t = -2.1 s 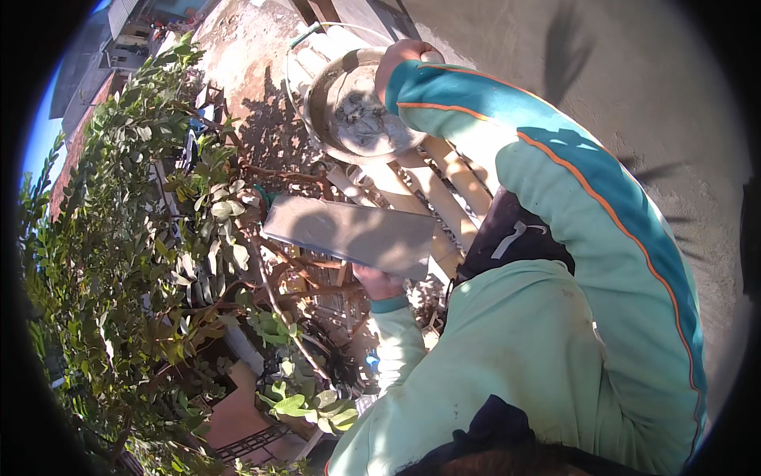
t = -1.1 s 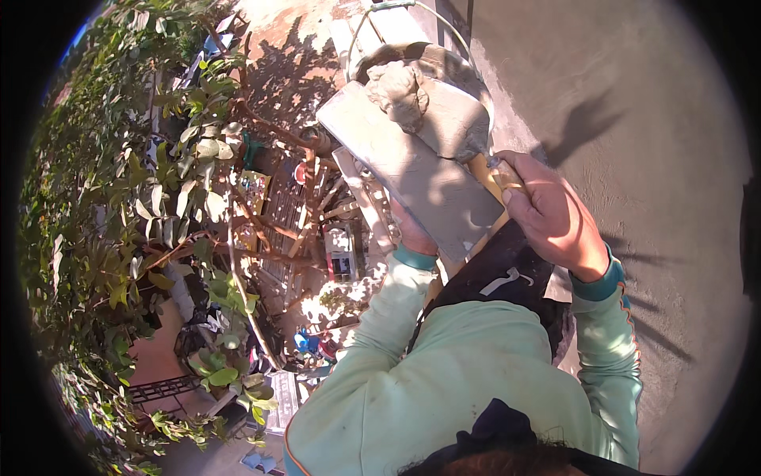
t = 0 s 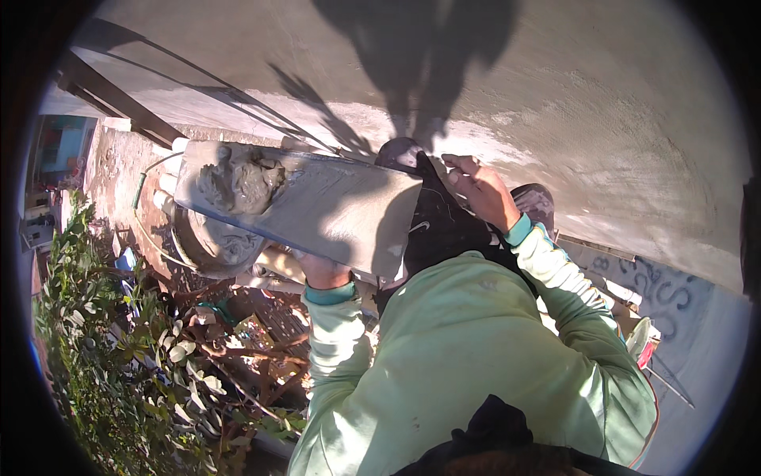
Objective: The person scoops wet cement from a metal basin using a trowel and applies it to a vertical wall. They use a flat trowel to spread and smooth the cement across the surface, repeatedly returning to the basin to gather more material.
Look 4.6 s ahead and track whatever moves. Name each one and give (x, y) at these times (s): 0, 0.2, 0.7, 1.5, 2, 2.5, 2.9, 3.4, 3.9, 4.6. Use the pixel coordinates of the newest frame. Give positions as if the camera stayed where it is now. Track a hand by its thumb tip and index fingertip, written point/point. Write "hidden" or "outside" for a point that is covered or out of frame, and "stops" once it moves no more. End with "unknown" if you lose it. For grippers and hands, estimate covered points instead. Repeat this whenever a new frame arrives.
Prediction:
rectangular flat plastering trowel: (298, 207) (357, 145) (453, 145) (675, 76) (457, 163) (464, 141) (498, 151) (453, 137) (520, 116) (427, 135)
left hand: (324, 242)/(315, 211) (389, 176)/(382, 159) (477, 180)/(475, 175) (654, 105)/(642, 95) (473, 179)/(469, 166) (479, 146)/(476, 138) (516, 143)/(513, 142) (467, 140)/(463, 129) (535, 126)/(531, 111) (436, 138)/(427, 128)
right hand: (453, 177)/(448, 160) (539, 159)/(539, 143) (553, 228)/(554, 216) (540, 231)/(541, 224) (696, 168)/(703, 179) (693, 159)/(702, 176) stops

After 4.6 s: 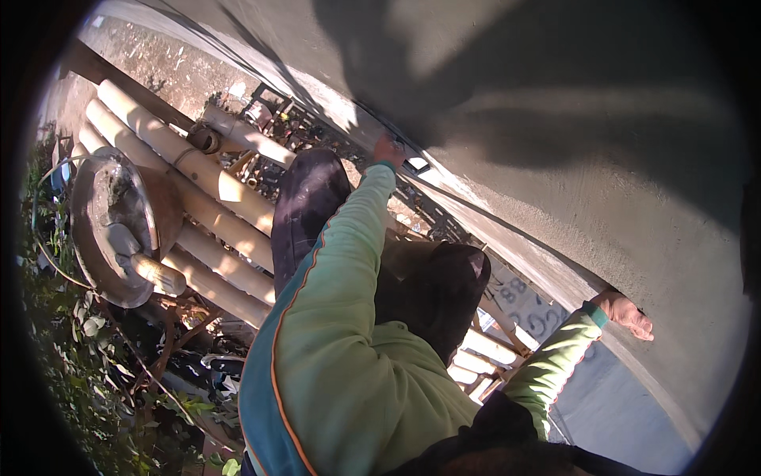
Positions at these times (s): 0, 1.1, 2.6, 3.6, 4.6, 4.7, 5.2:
rectangular flat plastering trowel: (391, 138) (387, 119) (434, 70) (365, 53) (490, 1) (527, 51) (353, 112)
left hand: (400, 144)/(395, 130) (387, 124)/(381, 110) (433, 101)/(420, 73) (365, 72)/(356, 55) (454, 70)/(442, 46) (474, 107)/(467, 86) (356, 117)/(356, 111)

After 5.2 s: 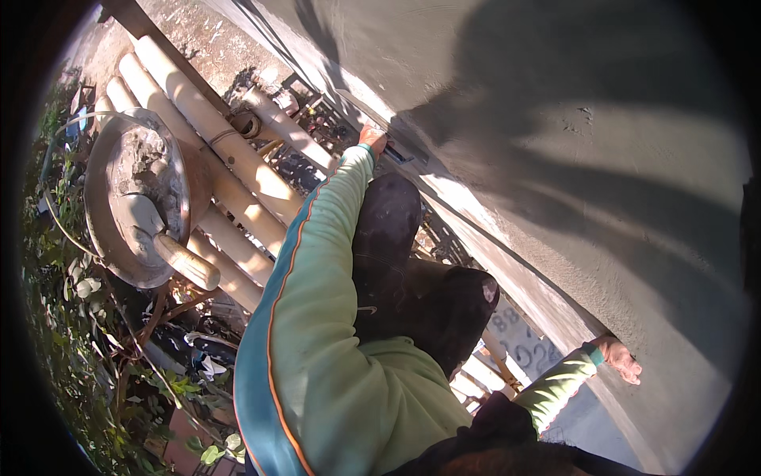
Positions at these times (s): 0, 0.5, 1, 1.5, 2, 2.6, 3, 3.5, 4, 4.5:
rectangular flat plastering trowel: (383, 127) (413, 130) (608, 230) (494, 240) (533, 156) (707, 365) (482, 113) (446, 149) (500, 177) (690, 289)
left hand: (386, 133)/(386, 126) (417, 135)/(416, 126) (589, 251)/(594, 216) (499, 257)/(488, 231) (320, 222)/(303, 191) (323, 176)/(291, 153) (316, 183)/(288, 161) (319, 189)/(291, 163) (322, 187)/(296, 162) (325, 187)/(299, 162)
right hand: (637, 372)/(638, 380) (641, 363)/(637, 376) (641, 372)/(642, 368) (486, 289)/(494, 278) (504, 193)/(521, 180) (680, 391)/(707, 372) (469, 157)/(495, 114) (438, 165)/(438, 149) (497, 204)/(491, 171) (645, 321)/(690, 301)

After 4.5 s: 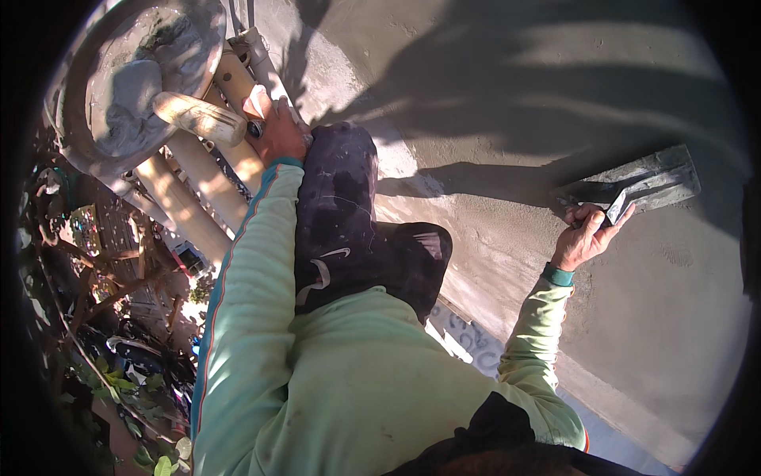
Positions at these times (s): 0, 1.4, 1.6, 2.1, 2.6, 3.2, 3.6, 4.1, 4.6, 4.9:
rectangular flat plastering trowel: (630, 187) (435, 159) (391, 75) (519, 35) (472, 11) (360, 58) (402, 115) (424, 136) (486, 17) (493, 11)
left hand: (299, 129)/(281, 99) (302, 125)/(288, 102) (273, 133)/(264, 112) (299, 119)/(284, 104) (299, 125)/(288, 102) (299, 130)/(289, 109) (300, 126)/(290, 106) (300, 126)/(288, 104) (274, 132)/(267, 107) (303, 129)/(290, 106)
right hand: (603, 210)/(631, 202) (432, 173)/(426, 154) (384, 90)/(380, 73) (510, 73)/(523, 33) (468, 51)/(490, 28) (346, 74)/(358, 61) (393, 134)/(398, 114) (413, 148)/(409, 129) (483, 48)/(501, 12) (485, 54)/(513, 38)

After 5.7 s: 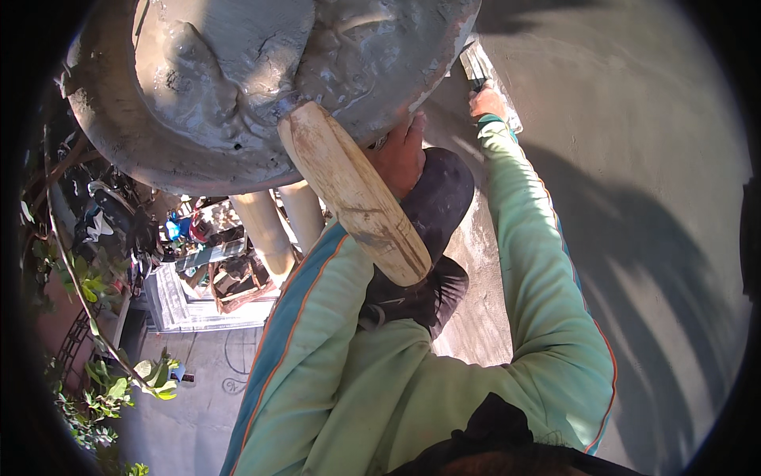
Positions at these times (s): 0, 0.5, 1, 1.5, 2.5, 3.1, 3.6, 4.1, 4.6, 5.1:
rectangular flat plastering trowel: (489, 83) (490, 241) (581, 130) (666, 284) (497, 242) (698, 330) (635, 148) (526, 73) (501, 89) (493, 231)
left hand: (416, 146)/(418, 123) (421, 144)/(425, 116) (415, 135)/(421, 107) (415, 137)/(420, 110) (416, 143)/(419, 117) (417, 134)/(423, 107) (414, 140)/(420, 112) (417, 148)/(420, 120) stops
right hand: (470, 94)/(486, 86) (481, 254)/(490, 234) (559, 151)/(581, 123) (626, 305)/(651, 301) (487, 252)/(494, 237) (667, 345)/(693, 359) (610, 159)/(639, 152) (503, 81)/(530, 70) (487, 102)/(500, 85) (484, 243)/(491, 226)

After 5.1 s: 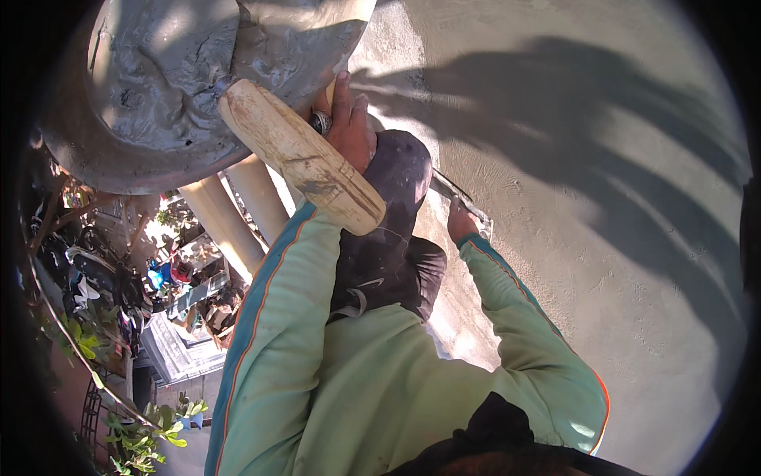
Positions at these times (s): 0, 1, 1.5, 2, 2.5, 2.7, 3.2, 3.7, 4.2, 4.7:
rectangular flat plastering trowel: (461, 201) (661, 184) (465, 153) (504, 203) (649, 336) (608, 220) (554, 105) (480, 163) (624, 198) (564, 157)
left hand: (365, 128)/(363, 104) (360, 117)/(361, 90) (363, 114)/(362, 90) (357, 114)/(358, 88) (352, 107)/(352, 84) (355, 106)/(355, 81) (349, 115)/(355, 90) (363, 114)/(362, 86) (355, 113)/(357, 86) (353, 118)/(356, 89)
right hand: (455, 214)/(459, 196) (629, 211)/(651, 202) (449, 165)/(463, 148) (488, 216)/(499, 192) (631, 346)/(645, 343) (579, 255)/(602, 238) (521, 109)/(556, 95) (463, 181)/(478, 158) (595, 222)/(628, 206) (545, 170)/(568, 152)

